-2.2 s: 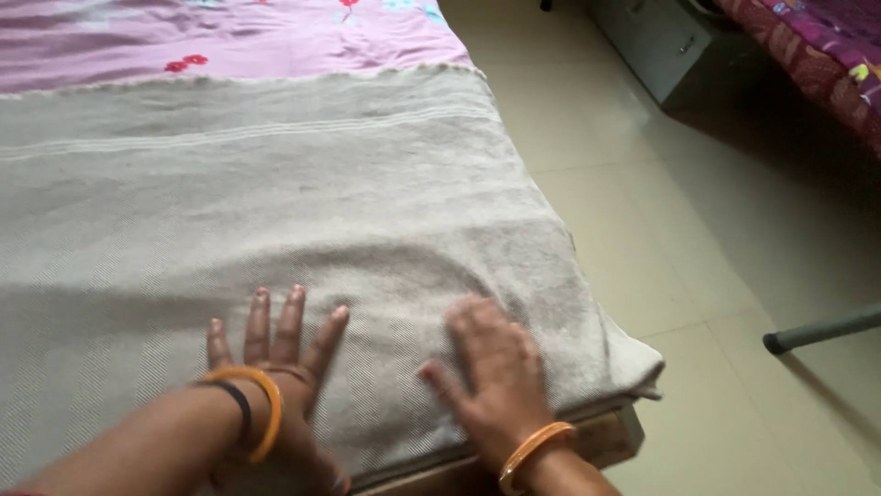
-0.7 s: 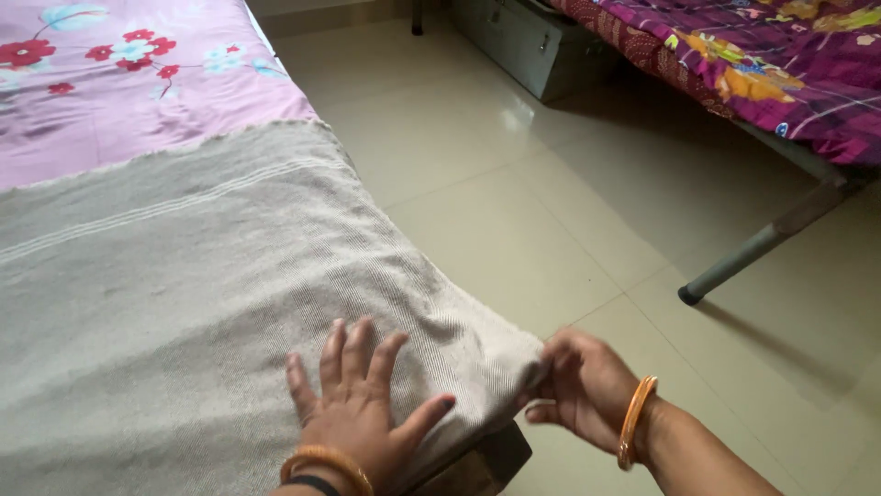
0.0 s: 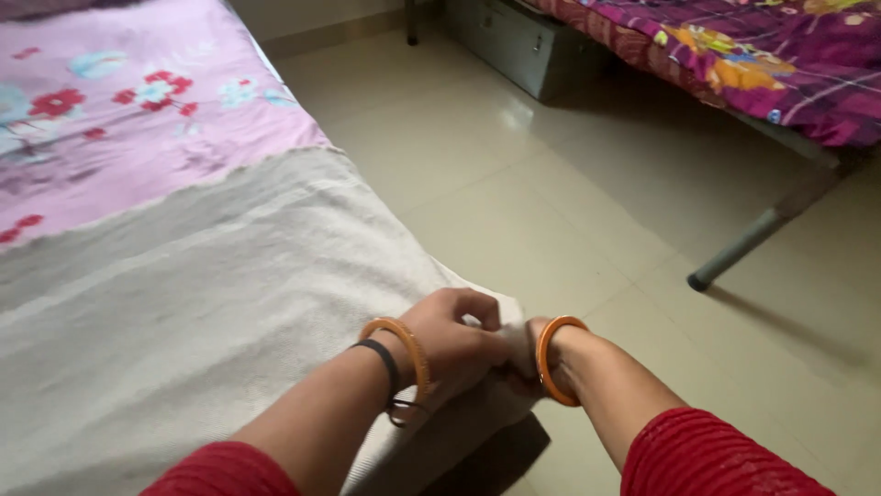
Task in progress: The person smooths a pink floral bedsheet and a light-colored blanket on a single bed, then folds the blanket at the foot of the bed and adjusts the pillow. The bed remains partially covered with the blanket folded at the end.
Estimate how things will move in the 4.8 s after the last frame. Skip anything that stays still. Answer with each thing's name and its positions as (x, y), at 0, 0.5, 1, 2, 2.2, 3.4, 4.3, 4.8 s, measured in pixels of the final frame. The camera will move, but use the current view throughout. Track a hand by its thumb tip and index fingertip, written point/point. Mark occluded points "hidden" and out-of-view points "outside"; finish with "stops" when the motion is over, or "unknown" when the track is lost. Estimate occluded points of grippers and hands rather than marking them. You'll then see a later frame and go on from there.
light grey blanket with white stripes: (220, 317) (192, 272) (229, 232) (208, 229) (197, 226) (205, 220) (217, 223) (250, 223)
left hand: (499, 355)/(484, 352) (463, 343)/(479, 335) (389, 239)/(432, 198) (412, 259)/(403, 242) (413, 258)/(412, 233) (332, 274)/(330, 270) (400, 251)/(418, 254) (428, 328)/(422, 304)
right hand: (494, 357)/(497, 360) (493, 307)/(476, 287) (447, 281)/(439, 272) (427, 236)/(432, 250) (425, 215)/(426, 224) (414, 236)/(418, 230) (485, 328)/(459, 320) (471, 337)/(478, 327)

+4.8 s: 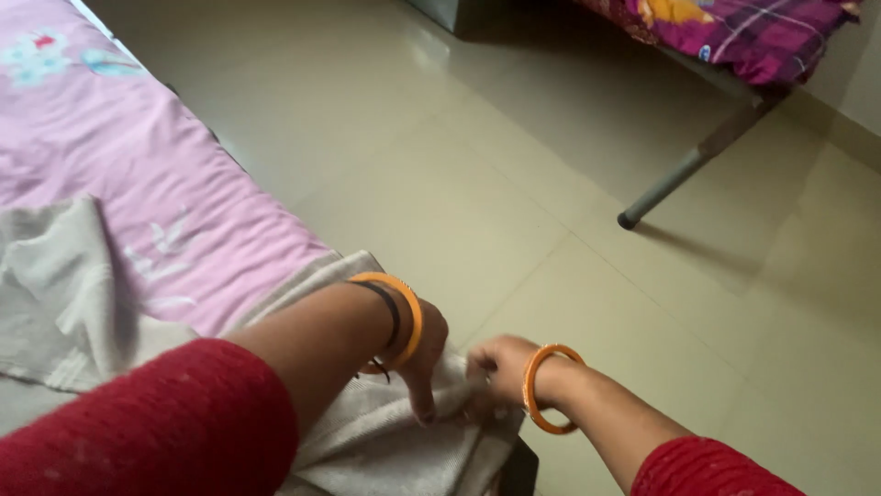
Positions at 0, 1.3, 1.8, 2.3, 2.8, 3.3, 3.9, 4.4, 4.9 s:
light grey blanket with white stripes: (124, 338) (80, 328) (251, 295) (202, 285) (224, 289) (179, 286) outside outside outside
left hand: (420, 433)/(400, 385) (340, 312)/(347, 302) (246, 175)/(256, 171) (233, 212)/(157, 148) (222, 214)/(168, 177) (138, 277)/(94, 273) (99, 259)/outside (111, 241)/outside (122, 245)/outside
right hand: (469, 418)/(473, 398) (373, 345)/(355, 317) (359, 324)/(351, 307) (354, 335)/(338, 286) (320, 285)/(342, 264) (301, 253)/(273, 197) (270, 282)/(197, 207) (266, 271)/(201, 191) (265, 265)/(195, 185)

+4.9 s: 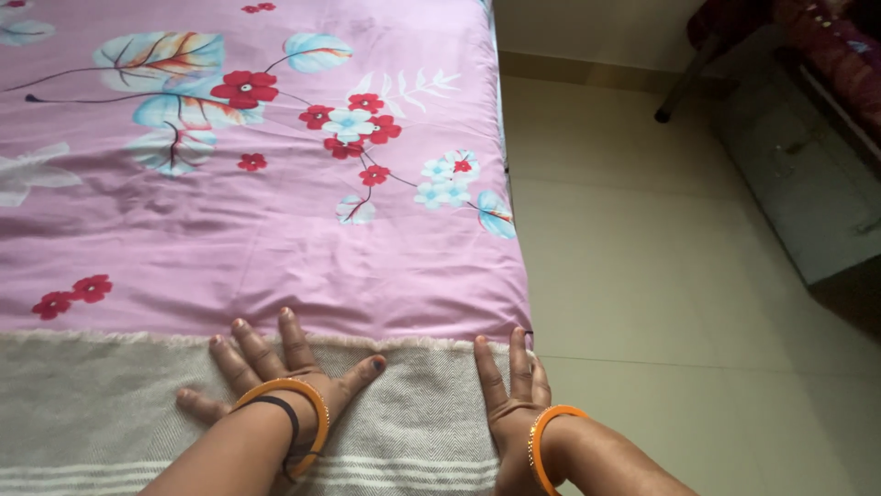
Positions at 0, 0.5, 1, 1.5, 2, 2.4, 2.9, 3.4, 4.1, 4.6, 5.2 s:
left hand: (385, 361)/(280, 311) (401, 325)/(318, 283) (465, 278)/(373, 258) (464, 284)/(372, 263) (453, 265)/(372, 257) (444, 271)/(370, 250) (353, 188)/(353, 171) (356, 172)/(339, 122) (345, 110)/(321, 91) (369, 86)/(337, 65) (371, 86)/(327, 68)
right hand: outside/(480, 331) (499, 424)/(492, 334) (474, 334)/(465, 348) (462, 275)/(459, 214) (440, 273)/(426, 230) (444, 280)/(429, 238) (388, 263)/(373, 222) (410, 123)/(417, 91) (418, 90)/(408, 50) (405, 77)/(402, 36) (380, 57)/(373, 22)

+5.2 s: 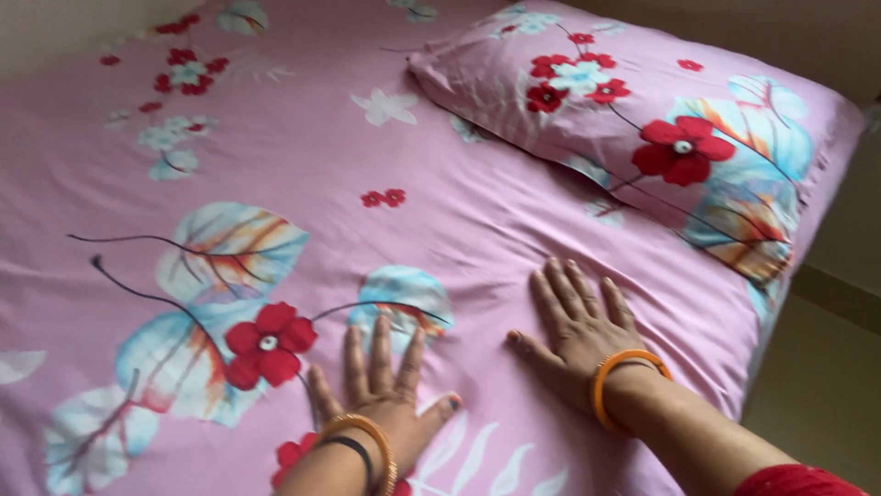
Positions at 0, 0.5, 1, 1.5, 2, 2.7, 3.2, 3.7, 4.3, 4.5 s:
left hand: (456, 406)/(417, 329) (413, 378)/(390, 303) (208, 357)/(155, 320) (222, 341)/(167, 307) (196, 327)/(168, 290) (246, 209)/(222, 193) (129, 243)/(107, 220) (289, 177)/(272, 150) (187, 213)/(178, 185) (185, 212)/(173, 181)
right hand: (513, 336)/(537, 265) (490, 335)/(534, 274) (254, 424)/(222, 390) (410, 243)/(436, 197) (260, 293)/(241, 243) (352, 181)/(356, 138) (325, 168)/(338, 124) (326, 168)/(334, 124) (332, 153)/(344, 113) (333, 144)/(349, 106)

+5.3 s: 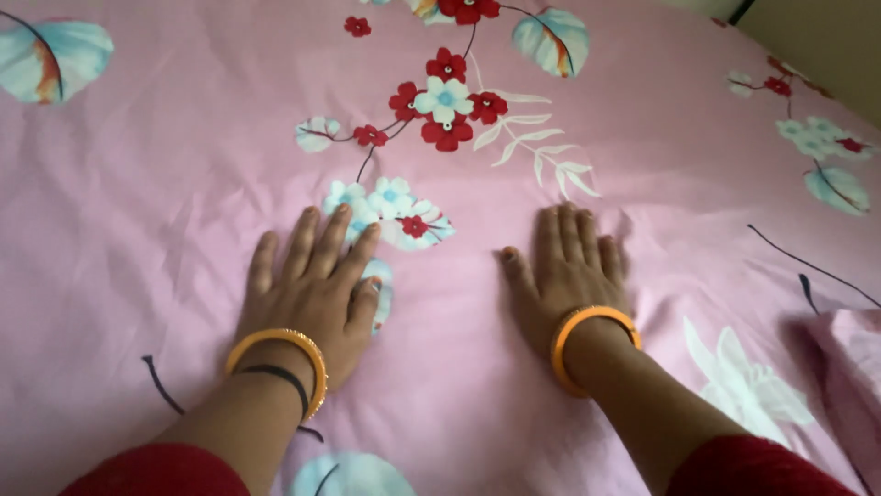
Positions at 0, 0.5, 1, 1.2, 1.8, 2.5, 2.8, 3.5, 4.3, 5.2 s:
left hand: (364, 289)/(369, 223) (367, 300)/(375, 232) (421, 345)/(399, 281) (504, 405)/(480, 328) outside outside outside outside unknown
right hand: (507, 253)/(549, 204) (424, 363)/(482, 294) (449, 399)/(491, 319) (542, 447)/(591, 367) outside outside outside outside outside unknown

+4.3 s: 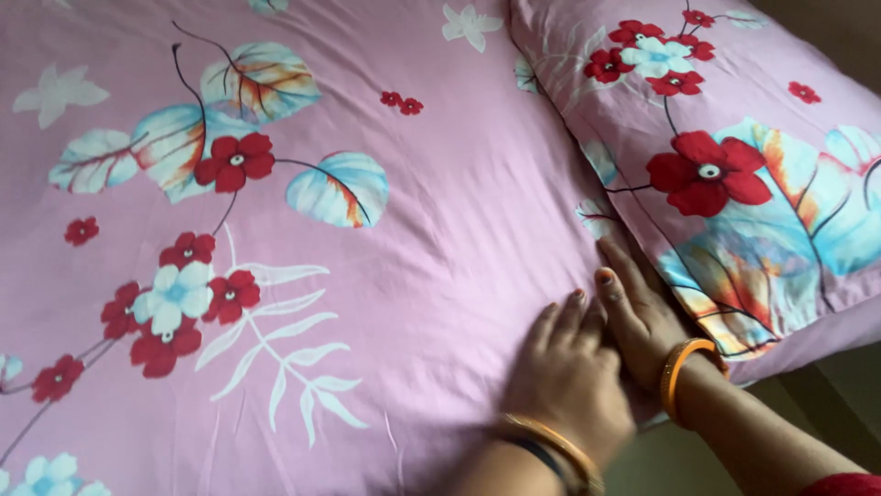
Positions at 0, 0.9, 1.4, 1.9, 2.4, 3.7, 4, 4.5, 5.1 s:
left hand: (625, 374)/(609, 323) (449, 463)/(479, 386) (450, 457)/(474, 362) outside/(158, 410) outside outside outside outside outside
right hand: (604, 280)/(607, 241) (513, 446)/(486, 318) (528, 414)/(497, 317) (384, 475)/(437, 309) outside/(191, 382) outside/(210, 382) outside/(264, 384) outside outside

